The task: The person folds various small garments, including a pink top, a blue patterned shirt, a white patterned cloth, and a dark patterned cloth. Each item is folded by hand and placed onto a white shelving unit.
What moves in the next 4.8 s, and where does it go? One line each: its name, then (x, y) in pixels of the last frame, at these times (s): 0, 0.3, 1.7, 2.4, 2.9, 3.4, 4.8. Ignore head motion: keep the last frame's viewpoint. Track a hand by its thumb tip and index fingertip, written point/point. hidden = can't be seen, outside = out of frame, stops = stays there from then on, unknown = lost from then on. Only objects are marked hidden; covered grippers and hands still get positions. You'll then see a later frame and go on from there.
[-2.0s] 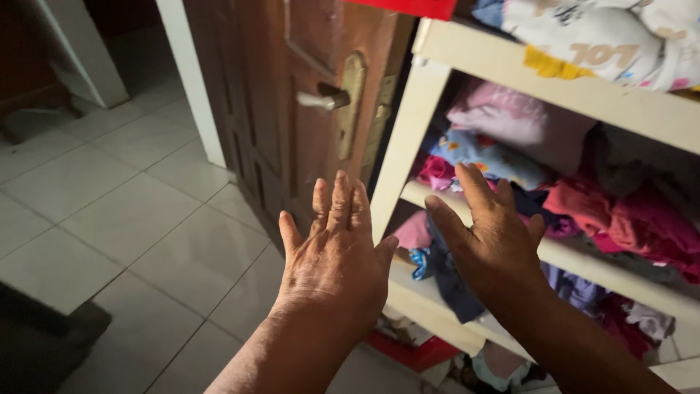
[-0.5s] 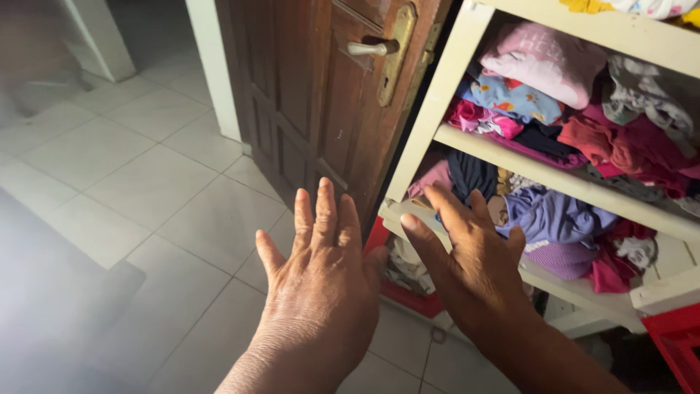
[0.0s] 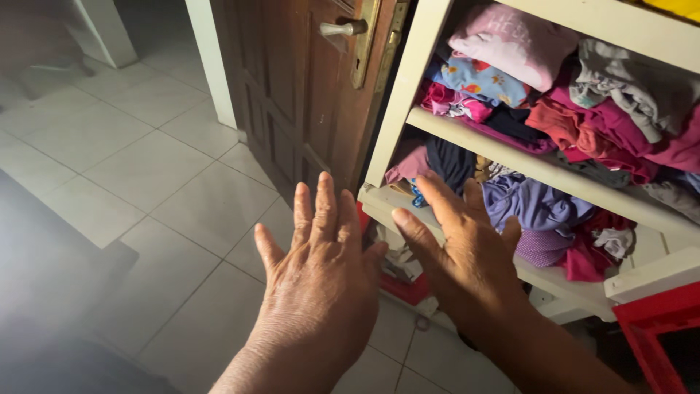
left hand: (371, 248)/(341, 189) (393, 253)/(364, 193) (276, 313)/(203, 247) outside/(42, 386) outside unknown
right hand: (399, 218)/(421, 179) (424, 223)/(445, 187) (270, 287)/(310, 202) outside/(171, 296) outside outside unknown

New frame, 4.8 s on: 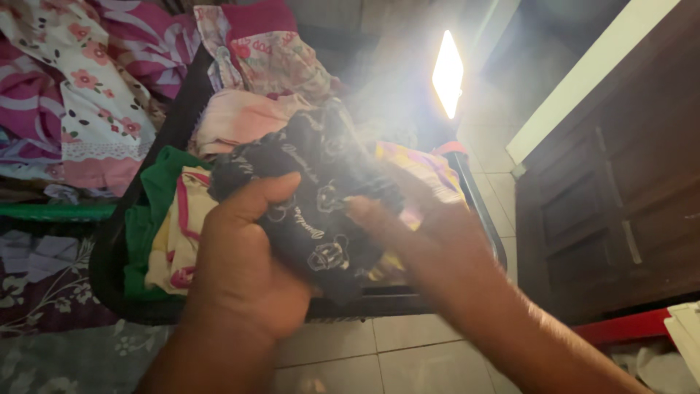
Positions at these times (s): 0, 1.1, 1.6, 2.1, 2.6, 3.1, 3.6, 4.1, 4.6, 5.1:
navy Donald Duck print garment: (308, 197) (473, 219) (613, 268) outside outside outside outside outside outside outside
left hand: (290, 176)/(310, 158) (434, 182)/(447, 182) (567, 229)/(577, 213) outside outside outside outside outside outside outside
right hand: (361, 208)/(363, 168) (533, 218)/(503, 213) (668, 280)/(626, 271) outside outside outside outside outside outside outside

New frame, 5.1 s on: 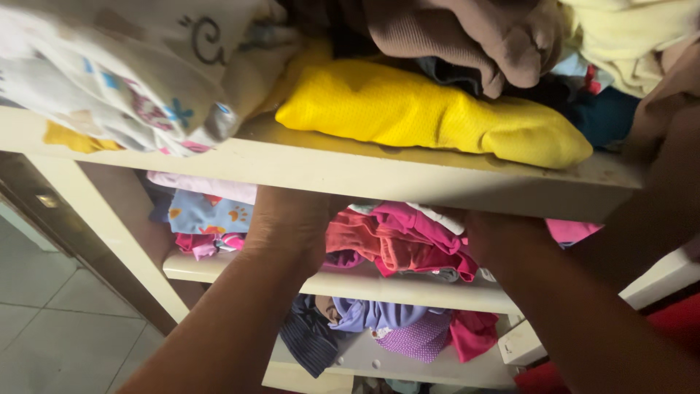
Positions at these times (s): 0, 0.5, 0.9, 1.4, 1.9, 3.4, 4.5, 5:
navy Donald Duck print garment: (392, 231) (391, 221) (391, 214) (366, 270) (330, 336) outside outside outside
left hand: (358, 190)/(361, 176) (338, 168)/(336, 161) (332, 166)/(338, 158) (296, 245)/(318, 235) (254, 334)/(281, 309) outside outside outside
right hand: (465, 164)/(451, 150) (466, 170)/(458, 159) (455, 187)/(447, 173) (413, 268)/(406, 244) (382, 341)/(372, 307) outside outside outside

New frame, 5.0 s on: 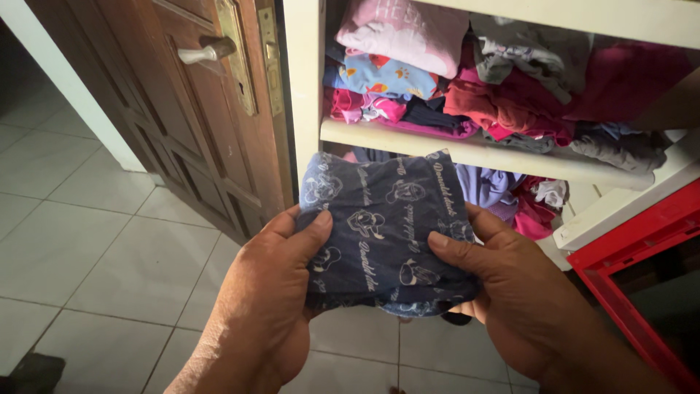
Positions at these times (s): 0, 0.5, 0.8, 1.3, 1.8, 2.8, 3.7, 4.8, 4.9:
navy Donald Duck print garment: (388, 232) (388, 232) (387, 232) (385, 235) (373, 250) (392, 284) (377, 364) hidden hidden
left hand: (322, 215)/(333, 211) (323, 215)/(332, 208) (323, 215)/(333, 210) (318, 219)/(328, 216) (305, 231)/(312, 226) (311, 269)/(318, 253) (276, 346)/(287, 309) unknown
right hand: (438, 236)/(432, 217) (438, 234)/(429, 214) (437, 236)/(428, 214) (437, 239)/(422, 219) (424, 249)/(412, 225) (440, 262)/(418, 239) (426, 310)/(404, 269) outside outside

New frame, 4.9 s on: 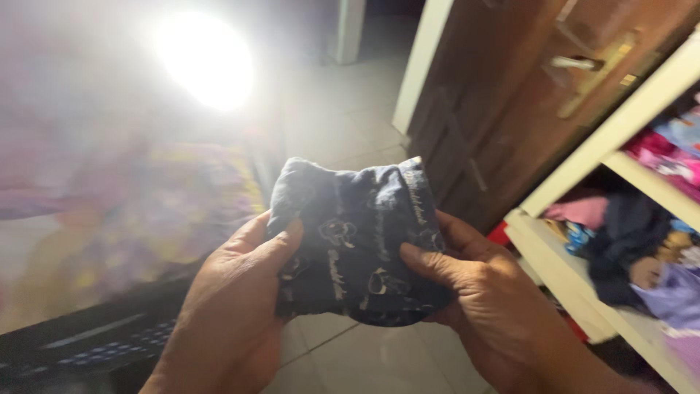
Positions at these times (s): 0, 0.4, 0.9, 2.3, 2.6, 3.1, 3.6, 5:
navy Donald Duck print garment: (358, 241) (184, 246) outside (77, 234) hidden hidden hidden hidden
left hand: (292, 220)/(313, 201) (137, 222)/(168, 206) outside (352, 209)/(346, 145) (488, 215)/(487, 158) (661, 237)/(655, 181) outside outside
right hand: (413, 244)/(402, 219) (270, 244)/(283, 213) (100, 258)/(130, 202) (352, 252)/(384, 187) (459, 262)/(505, 205) (613, 283)/(673, 239) (691, 279)/outside outside

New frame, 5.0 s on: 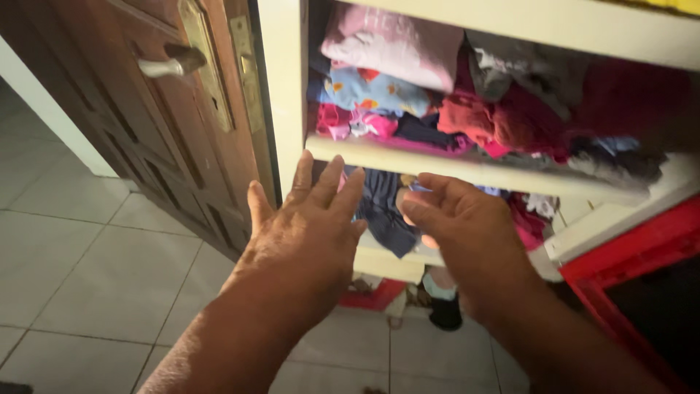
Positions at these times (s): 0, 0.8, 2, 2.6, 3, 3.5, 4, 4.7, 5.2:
pink HELLO top: (392, 46) (392, 46) (413, 133) (407, 193) (397, 214) (386, 222) (373, 240) (368, 247) (369, 252)
left hand: (357, 227)/(355, 170) (383, 109)/(375, 120) (355, 133)/(356, 123) (346, 173)/(352, 165) (336, 196)/(336, 178) (324, 204)/(329, 173) (310, 218)/(308, 183) (303, 226)/(307, 188) (303, 229)/(309, 193)
right hand: (411, 207)/(414, 188) (432, 72)/(426, 90) (450, 146)/(424, 133) (455, 160)/(425, 160) (444, 183)/(427, 149) (436, 195)/(413, 168) (429, 216)/(406, 203) (414, 235)/(394, 214) (417, 237)/(402, 220)

